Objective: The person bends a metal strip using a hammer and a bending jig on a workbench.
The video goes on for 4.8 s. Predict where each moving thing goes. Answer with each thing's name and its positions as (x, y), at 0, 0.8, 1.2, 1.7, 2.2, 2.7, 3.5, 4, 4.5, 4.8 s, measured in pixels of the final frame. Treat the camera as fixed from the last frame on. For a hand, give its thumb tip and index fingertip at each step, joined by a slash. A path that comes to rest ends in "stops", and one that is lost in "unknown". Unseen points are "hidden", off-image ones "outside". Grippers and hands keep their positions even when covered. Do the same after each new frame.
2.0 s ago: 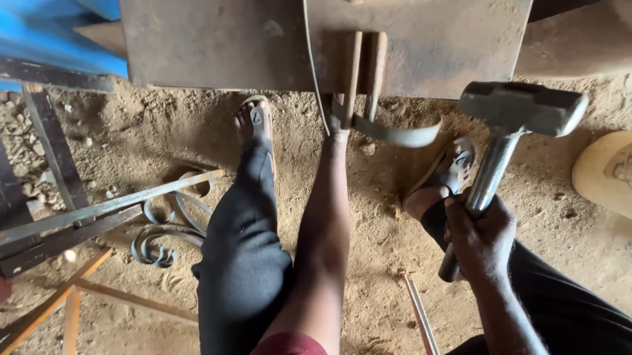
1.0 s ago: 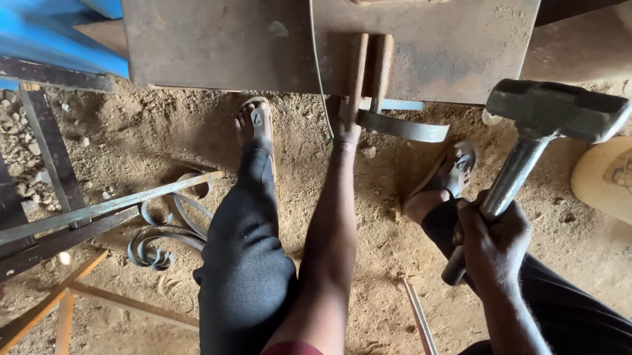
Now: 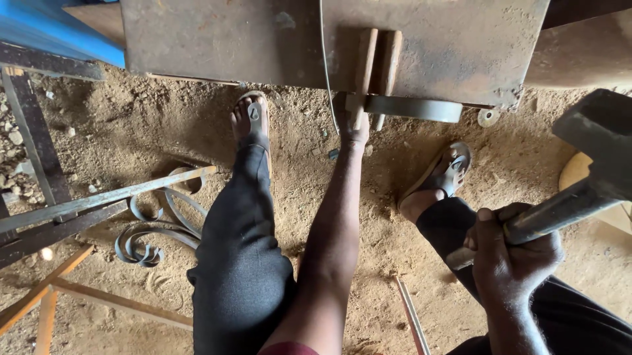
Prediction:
steel sledge hammer: (583, 195) (477, 156) (546, 195) (453, 150) (475, 175) (483, 115) (502, 59) (522, 83) (525, 77) (525, 77)
curved flat metal strip: (410, 107) (399, 113) (404, 105) (394, 109) (386, 118) (396, 111) (451, 118) (438, 85) outside outside
left hand: (363, 95)/(360, 98) (356, 85)/(357, 87) (362, 88)/(360, 88) (378, 97)/(375, 95) (375, 97)/(385, 96) (398, 104)/(408, 117) (391, 153)/(398, 168) (402, 151)/(389, 134) (349, 112)/(351, 103) (342, 102)/(312, 79)
right hand: (483, 212)/(494, 214) (438, 212)/(446, 215) (453, 205)/(461, 211) (436, 207)/(437, 218) (435, 214)/(442, 217) (472, 186)/(491, 165) (545, 107)/(562, 66) (592, 145)/(585, 102) outside outside/(627, 29)

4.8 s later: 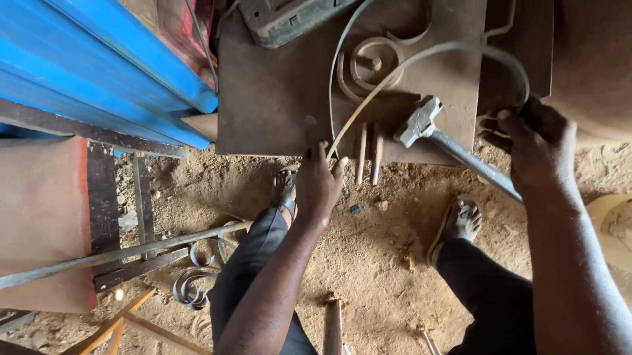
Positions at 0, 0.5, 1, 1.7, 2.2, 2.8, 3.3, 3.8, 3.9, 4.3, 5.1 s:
curved flat metal strip: (430, 52) (400, 56) (413, 21) (392, 18) (361, 47) (361, 48) (360, 45) (370, 30) (371, 29) (381, 25) (258, 88)
curved metal strip with scrolled end: (360, 12) (404, 37) (402, 29) (389, 34) (368, 42) (372, 39) (375, 38) (387, 27) (388, 26) (398, 23) (398, 98)
left hand: (340, 155)/(320, 142) (302, 125)/(301, 113) (310, 110)/(307, 103) (302, 117)/(302, 102) (285, 145)/(287, 129) (288, 145)/(291, 132) (292, 150)/(295, 135) (302, 143)/(297, 142) (300, 141)/(297, 141) (299, 142)/(296, 139) (280, 97)/(297, 120)
right hand: (507, 113)/(500, 105) (458, 124)/(457, 114) (479, 99)/(476, 91) (488, 78)/(486, 63) (507, 74)/(499, 62) (509, 77)/(496, 74) (504, 67)/(493, 67) (498, 59)/(491, 48) (497, 60)/(490, 48) (497, 62)/(493, 42) (508, 128)/(498, 109)

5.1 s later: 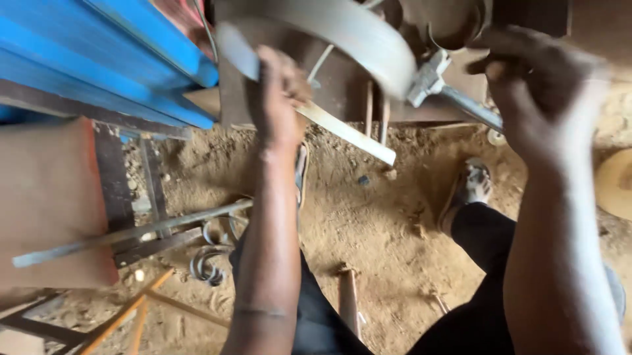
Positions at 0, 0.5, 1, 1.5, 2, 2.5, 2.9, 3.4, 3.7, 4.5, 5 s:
steel sledge hammer: (459, 100) (457, 105) (457, 136) (468, 130) (431, 127) (453, 125) (459, 125) (487, 124) (437, 128) (429, 135) (444, 129)
curved flat metal strip: (237, 49) (155, 90) (267, 89) (308, 101) (299, 106) (262, 110) (238, 108) (223, 106) (199, 106) (199, 98) (246, 103)
left hand: (260, 57)/(283, 83) (197, 91)/(227, 94) (316, 89)/(316, 94) (353, 100)/(345, 100) (344, 100)/(339, 100) (317, 102)/(318, 113) (297, 100)/(297, 121) (284, 100)/(283, 106) (265, 98)/(262, 103) (261, 92)/(257, 96) (300, 101)/(297, 105)
right hand: (507, 72)/(495, 52) (477, 162)/(484, 149) (454, 205)/(448, 206) (452, 202)/(445, 198) (430, 190)/(427, 180) (438, 185)/(430, 187) (442, 183)/(434, 186) (456, 185)/(444, 193) (438, 183)/(438, 174) (431, 189)/(431, 187) (447, 189)/(439, 189)

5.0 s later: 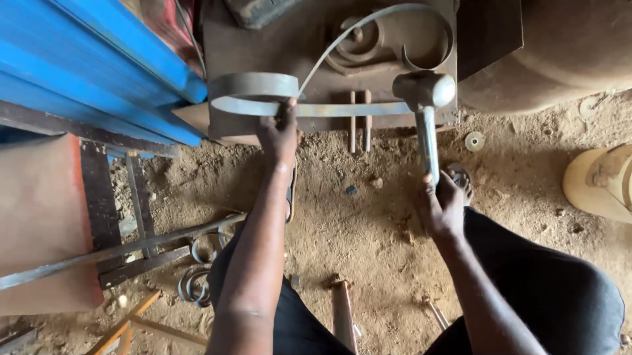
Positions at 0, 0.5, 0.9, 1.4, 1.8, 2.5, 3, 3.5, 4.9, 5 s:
steel sledge hammer: (427, 130) (414, 137) (407, 139) (433, 124) (407, 139) (415, 122) (414, 132) stops
curved flat metal strip: (242, 106) (277, 107) (300, 109) (305, 110) (318, 115) (216, 129) (352, 75) (383, 88) (341, 27) (339, 29)
curved metal strip with scrolled end: (367, 20) (367, 20) (367, 20) (367, 20) (367, 20) (367, 20) (367, 20) (367, 20) (329, 26) (327, 28)
left hand: (293, 104)/(290, 109) (325, 97)/(317, 103) (348, 104)/(333, 98) (325, 109)/(317, 108) (340, 109)/(337, 111) (160, 70)/(154, 60) (275, 75)/(274, 79) (368, 103)/(362, 101) (277, 131)/(275, 128) (278, 134)/(275, 129)
right hand: (433, 186)/(426, 187) (420, 181)/(422, 179) (414, 178)/(416, 180) (431, 180)/(426, 178) (417, 184)/(415, 183) (432, 170)/(437, 143) (407, 139)/(404, 108) (425, 149)/(417, 146) (451, 78)/(455, 78) (451, 77)/(455, 77)

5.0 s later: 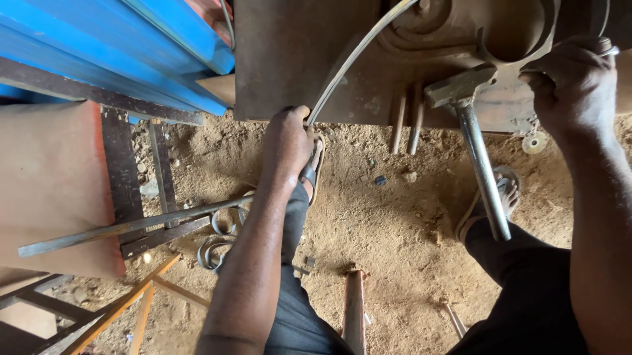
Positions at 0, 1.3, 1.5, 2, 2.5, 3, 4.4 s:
curved flat metal strip: (403, 7) (407, 8) (410, 7) (408, 7) (408, 7) (418, 2) outside
curved metal strip with scrolled end: (395, 17) (397, 17) (399, 16) (398, 15) (397, 14) (406, 10) outside
left hand: (312, 128)/(310, 123) (316, 127)/(312, 127) (316, 127)/(312, 128) (315, 127)/(314, 127) (315, 126)/(311, 129) (315, 128)/(311, 130) (293, 79)/(291, 80)
right hand: (534, 81)/(540, 81) (542, 82)/(535, 86) (538, 81)/(533, 85) (535, 85)/(535, 85) (518, 85)/(528, 83) (512, 87)/(524, 83) (510, 51)/(511, 51)

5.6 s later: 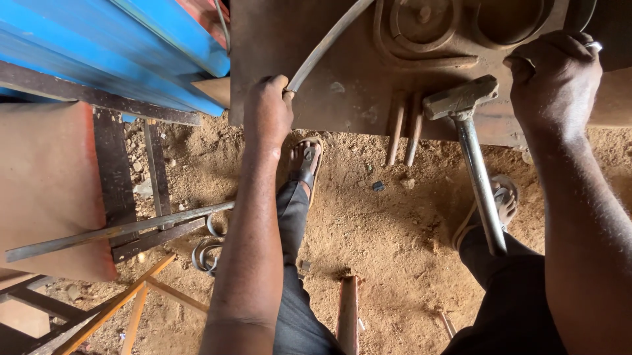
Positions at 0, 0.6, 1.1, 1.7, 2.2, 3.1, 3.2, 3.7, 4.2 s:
steel sledge hammer: (473, 155) (473, 155) (473, 155) (473, 155) (473, 155) (496, 161) (516, 179) (502, 227) (500, 223)
curved flat metal strip: (359, 7) outside outside (499, 41) (421, 186) (416, 172) (417, 169) (427, 155) (425, 152)
curved metal strip with scrolled end: (352, 16) (361, 6) outside (305, 66) stops
left hand: (293, 92)/(288, 90) (292, 89)/(290, 90) (293, 88)/(289, 93) (349, 126)/(358, 111) (368, 173)/(343, 174) (368, 159)/(354, 163) (370, 158)/(358, 163) (369, 149)/(360, 153) (368, 143)/(357, 150)
right hand: (524, 64)/(521, 66) (514, 61)/(515, 62) (515, 62)/(518, 64) (532, 169)/(518, 170) (490, 215)/(476, 202) (506, 188)/(494, 197) (508, 215)/(501, 220) (485, 269)/(483, 272) (479, 266)/(476, 266)

